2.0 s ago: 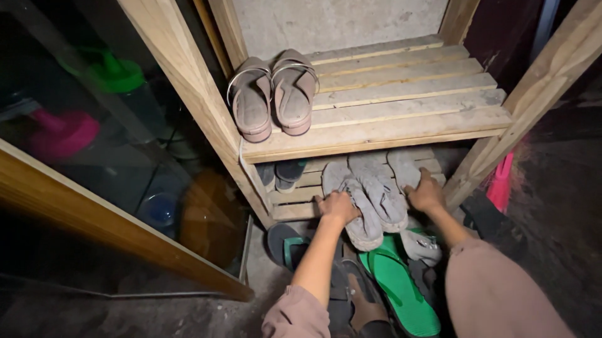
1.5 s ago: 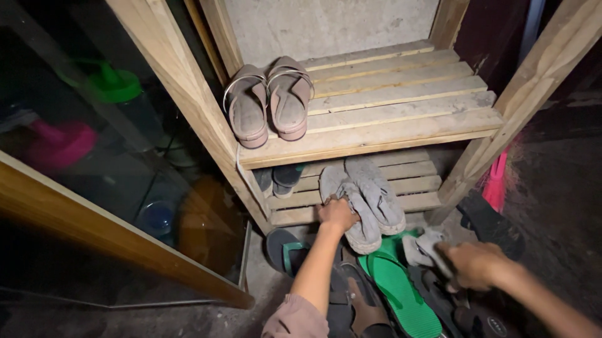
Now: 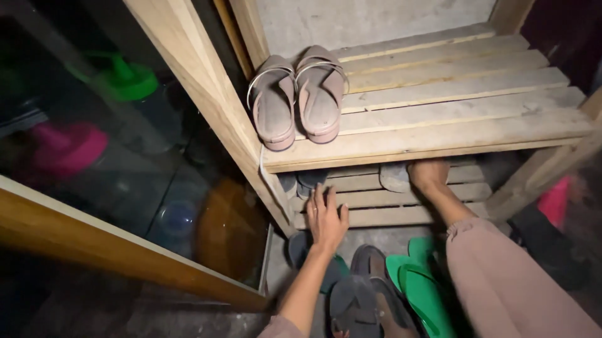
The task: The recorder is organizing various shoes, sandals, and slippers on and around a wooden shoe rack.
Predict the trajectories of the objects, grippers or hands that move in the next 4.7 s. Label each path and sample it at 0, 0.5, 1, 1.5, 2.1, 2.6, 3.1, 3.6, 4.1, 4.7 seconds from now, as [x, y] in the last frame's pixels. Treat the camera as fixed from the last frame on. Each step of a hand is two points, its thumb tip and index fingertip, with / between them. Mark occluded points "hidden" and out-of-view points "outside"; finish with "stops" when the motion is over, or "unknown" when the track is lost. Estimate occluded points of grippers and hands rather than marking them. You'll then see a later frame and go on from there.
black flip-flop with dark green strap: hidden hidden [346, 206] [346, 218] [341, 255] [537, 305] outside outside outside outside
black flip-flop with dark green strap: [315, 261] [315, 261] [315, 261] [307, 281] [294, 253] [462, 271] [563, 282] [567, 330] [585, 321] [586, 302]
small grey flip-flop with white rim: [287, 184] [287, 184] [287, 184] [287, 184] [287, 184] [287, 184] [288, 178] [297, 187] [305, 182] [310, 188]
small grey flip-flop with white rim: [310, 181] [310, 181] [310, 181] [310, 181] [310, 181] [310, 181] [312, 177] [324, 200] [330, 206] [334, 210]
left hand: [346, 206]/[331, 186] [324, 191]/[308, 176] [372, 226]/[342, 213] [312, 251]/[295, 240] [318, 230]/[315, 217] [401, 234]/[396, 216] [316, 182]/[298, 166] [309, 199]/[308, 198] [311, 202]/[307, 191] [312, 201]/[311, 204]
right hand: [412, 158]/[416, 149] [404, 165]/[411, 144] [369, 206]/[370, 202] [339, 225]/[344, 199] [330, 248]/[321, 222] [476, 225]/[477, 207] [585, 269]/[589, 248] [580, 314]/[576, 291] [594, 292]/[593, 269] outside

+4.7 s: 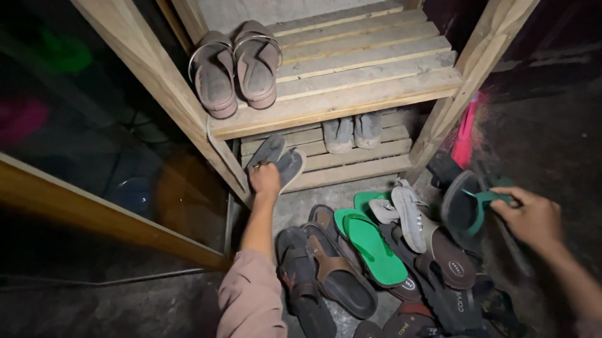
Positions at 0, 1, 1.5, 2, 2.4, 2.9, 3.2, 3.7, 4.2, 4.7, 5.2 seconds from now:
black flip-flop with dark green strap: [503, 225] [510, 253] [463, 309] stops
black flip-flop with dark green strap: [464, 207] [479, 243] [421, 298] stops
small grey flip-flop with white rim: [266, 154] [238, 299] outside stops
small grey flip-flop with white rim: [288, 169] [257, 315] outside stops
black Carvil sandal (left foot): [303, 280] [303, 280] [303, 280] [289, 301] [302, 283] [319, 271] [318, 271] [318, 274] [317, 274] [319, 274] [322, 270]
black Carvil sandal (right foot): [442, 286] [442, 286] [442, 286] [442, 286] [432, 296] [423, 297] [421, 314] [352, 263] stops
left hand: [270, 166]/[270, 170] [240, 323]/[236, 309] [302, 327]/[286, 284] [287, 299]/[281, 291] [301, 282]/[291, 270] [331, 278]/[323, 260] [326, 280]/[324, 261] [329, 276]/[320, 255] [334, 271]/[317, 244] [341, 272]/[319, 243] [340, 280]/[319, 240]
right hand: [493, 203]/[499, 189] [507, 245]/[515, 222] [341, 300]/[332, 269] [348, 275]/[342, 255] [427, 282]/[439, 273] [418, 288]/[411, 279] [430, 301]/[420, 297] [345, 289]/[343, 265] [333, 300]/[349, 269] [340, 280]/[344, 265] [343, 277]/[344, 258]

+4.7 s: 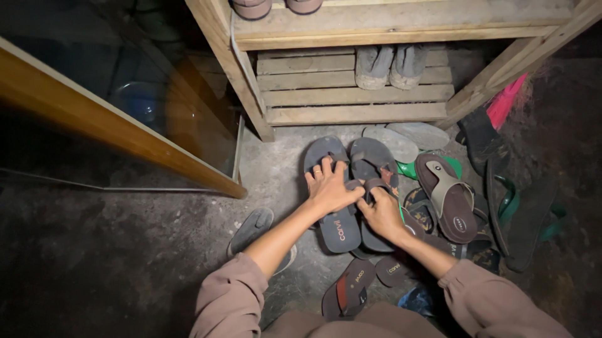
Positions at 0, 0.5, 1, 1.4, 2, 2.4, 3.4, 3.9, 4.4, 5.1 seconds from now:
black Carvil sandal (left foot): [332, 194] [336, 191] [333, 193] [332, 193] [336, 179] [289, 93] [289, 76] [284, 69] [285, 73] [283, 84]
black Carvil sandal (right foot): [375, 192] [376, 188] [376, 186] [376, 188] [379, 180] [330, 90] [327, 72] [323, 68] [329, 72] [329, 81]
left hand: [362, 192]/[342, 164] [360, 199]/[344, 160] [367, 198]/[339, 164] [365, 177]/[341, 166] [324, 145]/[314, 150] [278, 136]/[271, 128] [301, 114]/[303, 97] [310, 100]/[293, 81] [310, 99]/[290, 75] [300, 86]/[298, 67]
right hand: [358, 200]/[363, 187] [362, 197]/[365, 180] [359, 200]/[369, 180] [355, 200]/[367, 190] [361, 184]/[361, 170] [308, 80]/[314, 65] [328, 109]/[323, 95] [313, 95]/[319, 85] [319, 102]/[336, 82] [321, 110]/[334, 86]

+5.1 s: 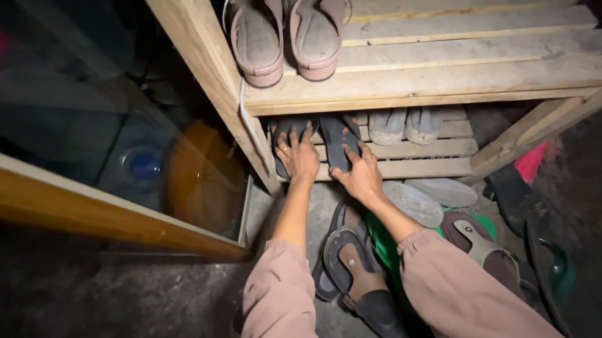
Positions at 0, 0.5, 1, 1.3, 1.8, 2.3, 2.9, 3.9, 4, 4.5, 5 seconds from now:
grey fabric sandal (right foot): [423, 125] [423, 125] [423, 125] [423, 125] [432, 123] [417, 131] [411, 123] stops
bright green flip-flop (left foot): [384, 242] [384, 242] [384, 242] [384, 242] [384, 242] [384, 242] [384, 242] [418, 260] [414, 262] [402, 271] [388, 254]
bright green flip-flop (right foot): [470, 223] [470, 223] [470, 223] [470, 223] [470, 223] [470, 223] [470, 223] [466, 228] [453, 229] [441, 238] [481, 242]
left hand: [310, 144]/[308, 126] [318, 141]/[320, 125] [322, 127]/[319, 120] [339, 153]/[327, 135] [352, 162]/[348, 139] [361, 153]/[343, 133] [351, 183]/[343, 155] [387, 244]/[381, 210] [386, 243]/[379, 211] [380, 251]/[382, 224] [361, 242]/[367, 207]
right hand: [332, 171]/[346, 146] [330, 163]/[344, 139] [329, 157]/[342, 138] [354, 174]/[352, 148] [397, 135]/[417, 104] [398, 128]/[405, 124] [430, 175]/[426, 165] [428, 232]/[433, 230] [427, 235]/[435, 231] [445, 233]/[451, 239] [479, 220]/[475, 225]

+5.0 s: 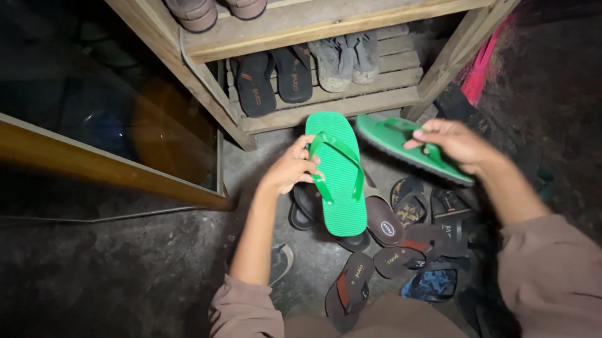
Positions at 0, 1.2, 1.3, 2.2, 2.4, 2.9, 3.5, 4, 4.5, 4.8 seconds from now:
bright green flip-flop (left foot): [337, 174] [373, 198] [367, 182] stops
bright green flip-flop (right foot): [414, 150] [394, 206] [388, 202] stops
black sandal with brown T-strap (right foot): [329, 221] [326, 212] [318, 213] [316, 200] [320, 199] [318, 191] [322, 187] [334, 144] outside outside
black sandal with brown T-strap (left foot): [303, 207] [303, 207] [303, 207] [257, 191] [268, 191] [275, 197] [283, 196] [275, 164] outside outside
maroon sandal with beige T-strap: [378, 216] [378, 216] [353, 207] [356, 199] stops
left hand: [318, 172]/[321, 141] [328, 226]/[307, 197] [314, 222]/[302, 201] [287, 206]/[271, 189] [299, 196]/[285, 191] [303, 195]/[301, 197] [314, 192]/[307, 196] [339, 200]/[318, 168] [343, 31]/outside outside
right hand: [416, 135]/[414, 141] [366, 189]/[382, 189] [350, 180]/[353, 179] [317, 204]/[326, 184] [314, 221]/[315, 207] [310, 216]/[314, 186] [309, 191]/[311, 189] [321, 169]/[327, 169] outside outside

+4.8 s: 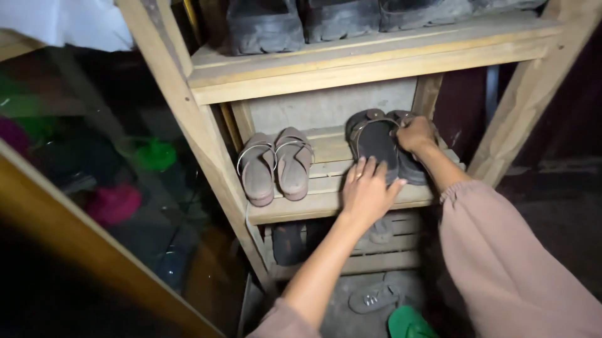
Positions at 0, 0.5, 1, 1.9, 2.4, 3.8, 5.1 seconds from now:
bright green flip-flop (left foot): [410, 324] [410, 324] [410, 324] [410, 324] [410, 324] outside [393, 246]
bright green flip-flop (right foot): outside outside outside outside outside outside [408, 222]
black sandal with brown T-strap (right foot): [412, 146] [400, 134] [403, 135] [420, 154] stops
black sandal with brown T-strap (left foot): [373, 147] [362, 139] [365, 141] [378, 156] stops
left hand: [403, 182]/[382, 162] [404, 162]/[397, 159] [402, 167]/[402, 160] [380, 275]/[375, 251] outside outside [375, 234]/[359, 222]
right hand: [393, 130]/[398, 131] [383, 122]/[386, 120] [386, 127]/[399, 126] [463, 234]/[451, 223] outside outside [401, 213]/[405, 201]

